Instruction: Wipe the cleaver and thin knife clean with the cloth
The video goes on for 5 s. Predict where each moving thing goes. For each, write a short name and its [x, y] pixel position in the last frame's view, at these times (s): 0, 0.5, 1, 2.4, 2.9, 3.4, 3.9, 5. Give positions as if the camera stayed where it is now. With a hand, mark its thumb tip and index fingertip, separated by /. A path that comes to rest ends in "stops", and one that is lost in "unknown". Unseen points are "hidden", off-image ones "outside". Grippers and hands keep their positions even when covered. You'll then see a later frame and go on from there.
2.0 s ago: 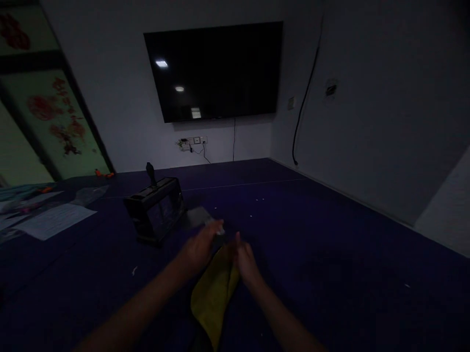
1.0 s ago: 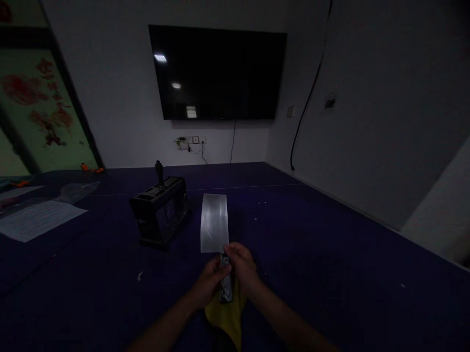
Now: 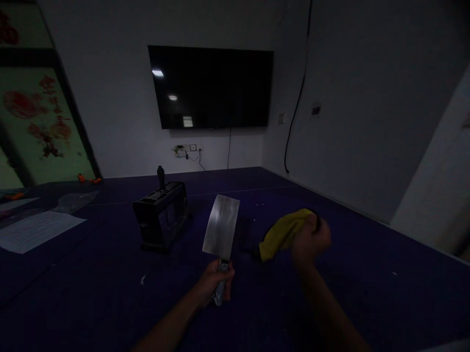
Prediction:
yellow and gray cloth: [286, 233] [250, 250] [250, 251] [250, 245] stops
right hand: [307, 217]/[301, 216] [229, 263]/[222, 254] [229, 268]/[215, 255] [237, 258]/[218, 244] [240, 257]/[221, 238] [239, 260]/[220, 241] [232, 265]/[216, 251] [237, 256]/[219, 241]

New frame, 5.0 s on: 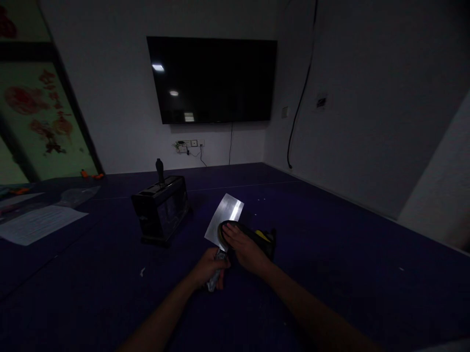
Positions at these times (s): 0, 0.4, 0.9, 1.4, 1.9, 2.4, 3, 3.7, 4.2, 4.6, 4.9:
steel cleaver: [220, 225] [223, 222] [223, 234] [220, 231] [227, 235] [226, 234] [229, 236] [226, 234] [229, 238] [227, 236] [220, 234]
yellow and gray cloth: [250, 238] [250, 240] [254, 233] [252, 237] [256, 228] [256, 228] [259, 227] [256, 228] [260, 227] [255, 229] [253, 236]
left hand: [231, 264]/[229, 263] [231, 265]/[228, 264] [233, 270]/[231, 267] [232, 268]/[230, 266] [232, 273]/[231, 268] [232, 272]/[231, 266] [233, 275]/[233, 268] [232, 271]/[233, 265] [232, 278]/[234, 272] [231, 274]/[234, 268] [230, 272]/[232, 266]
right hand: [237, 249]/[219, 234] [235, 251]/[217, 239] [242, 239]/[226, 227] [238, 244]/[222, 233] [249, 234]/[236, 219] [248, 236]/[235, 220] [253, 232]/[247, 212] [246, 237]/[235, 220] [252, 232]/[246, 213] [244, 240]/[233, 222] [238, 250]/[223, 232]

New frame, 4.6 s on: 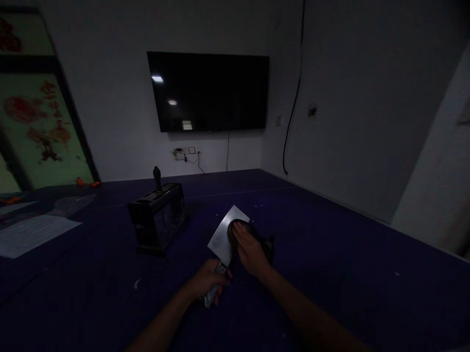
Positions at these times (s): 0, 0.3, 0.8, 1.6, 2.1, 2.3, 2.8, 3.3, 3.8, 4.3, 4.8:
steel cleaver: [224, 243] [218, 242] [224, 230] [226, 230] [228, 226] [228, 227] [229, 230] [230, 229] [229, 225] [228, 226] [232, 229]
yellow and gray cloth: [253, 237] [250, 244] [247, 252] stops
left hand: [229, 284]/[231, 277] [228, 282]/[230, 276] [226, 280]/[228, 274] [227, 280]/[225, 281] [230, 283]/[228, 280] [229, 283]/[227, 281] [227, 282]/[231, 271] [226, 283]/[229, 272] [229, 283]/[228, 280] [231, 282]/[231, 278] [228, 284]/[229, 291]
right hand: [241, 248]/[230, 229] [235, 258]/[220, 240] [228, 272]/[209, 258] [227, 269]/[211, 256] [227, 262]/[214, 247] [226, 265]/[213, 248] [222, 274]/[208, 258] [226, 270]/[208, 256] [227, 262]/[213, 246] [226, 263]/[213, 247] [224, 268]/[211, 252]

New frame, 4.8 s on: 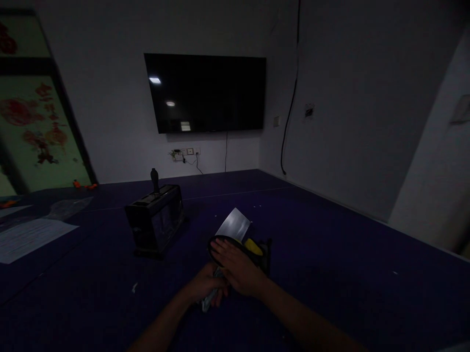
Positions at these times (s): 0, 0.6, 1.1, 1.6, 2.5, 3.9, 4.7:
steel cleaver: [231, 231] [232, 231] [233, 225] [232, 228] [233, 229] [220, 251] [222, 249]
yellow and gray cloth: [245, 250] [245, 251] [248, 247] [247, 249] [246, 248] [249, 244] [251, 240]
left hand: [227, 286]/[228, 293] [230, 288]/[229, 293] [233, 290]/[232, 281] [233, 288]/[232, 285] [234, 288]/[232, 283] [232, 289]/[231, 286] [232, 291]/[235, 276]
right hand: [223, 270]/[209, 254] [224, 269]/[210, 253] [226, 258]/[216, 241] [224, 264]/[213, 248] [226, 261]/[213, 248] [227, 254]/[220, 236] [233, 246]/[224, 229]

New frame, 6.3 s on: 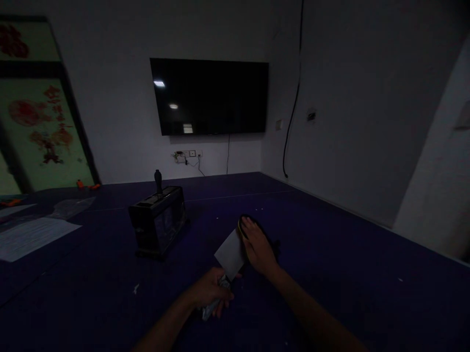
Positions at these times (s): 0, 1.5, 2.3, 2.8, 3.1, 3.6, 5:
steel cleaver: [231, 257] [229, 257] [229, 258] [227, 256] [227, 256] [226, 254] [214, 233]
yellow and gray cloth: [258, 235] [260, 236] [261, 235] [260, 239] [260, 239] [260, 239] [249, 253]
left hand: [232, 302]/[241, 276] [231, 299]/[238, 273] [231, 301]/[237, 274] [232, 297]/[236, 271] [231, 296]/[236, 271] [232, 293]/[235, 268] [225, 269]/[225, 272]
right hand: [244, 240]/[239, 223] [244, 238]/[243, 221] [246, 237]/[244, 220] [241, 242]/[239, 224] [241, 242]/[239, 224] [243, 240]/[240, 224] [223, 271]/[211, 254]

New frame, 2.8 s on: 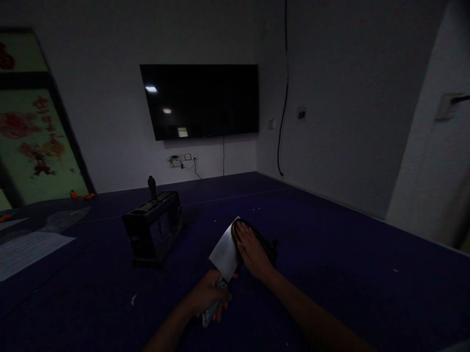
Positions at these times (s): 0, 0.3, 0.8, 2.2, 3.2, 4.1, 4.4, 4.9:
steel cleaver: [225, 259] [225, 259] [224, 257] [211, 236] [210, 242] [213, 233] [210, 238] [218, 234]
yellow and gray cloth: [256, 240] [256, 240] [257, 240] [246, 254] [247, 254] [246, 254] stops
left hand: [231, 301]/[235, 274] [230, 300]/[235, 274] [230, 297]/[234, 271] [223, 273]/[223, 276] [222, 277]/[222, 279] [223, 275]/[223, 281] [222, 276]/[222, 278] [223, 281]/[225, 281]
right hand: [238, 244]/[235, 226] [238, 244]/[235, 226] [240, 242]/[236, 226] [220, 275]/[208, 258] [225, 267]/[213, 250] [218, 269]/[208, 252] [225, 268]/[211, 248] [220, 273]/[206, 262]

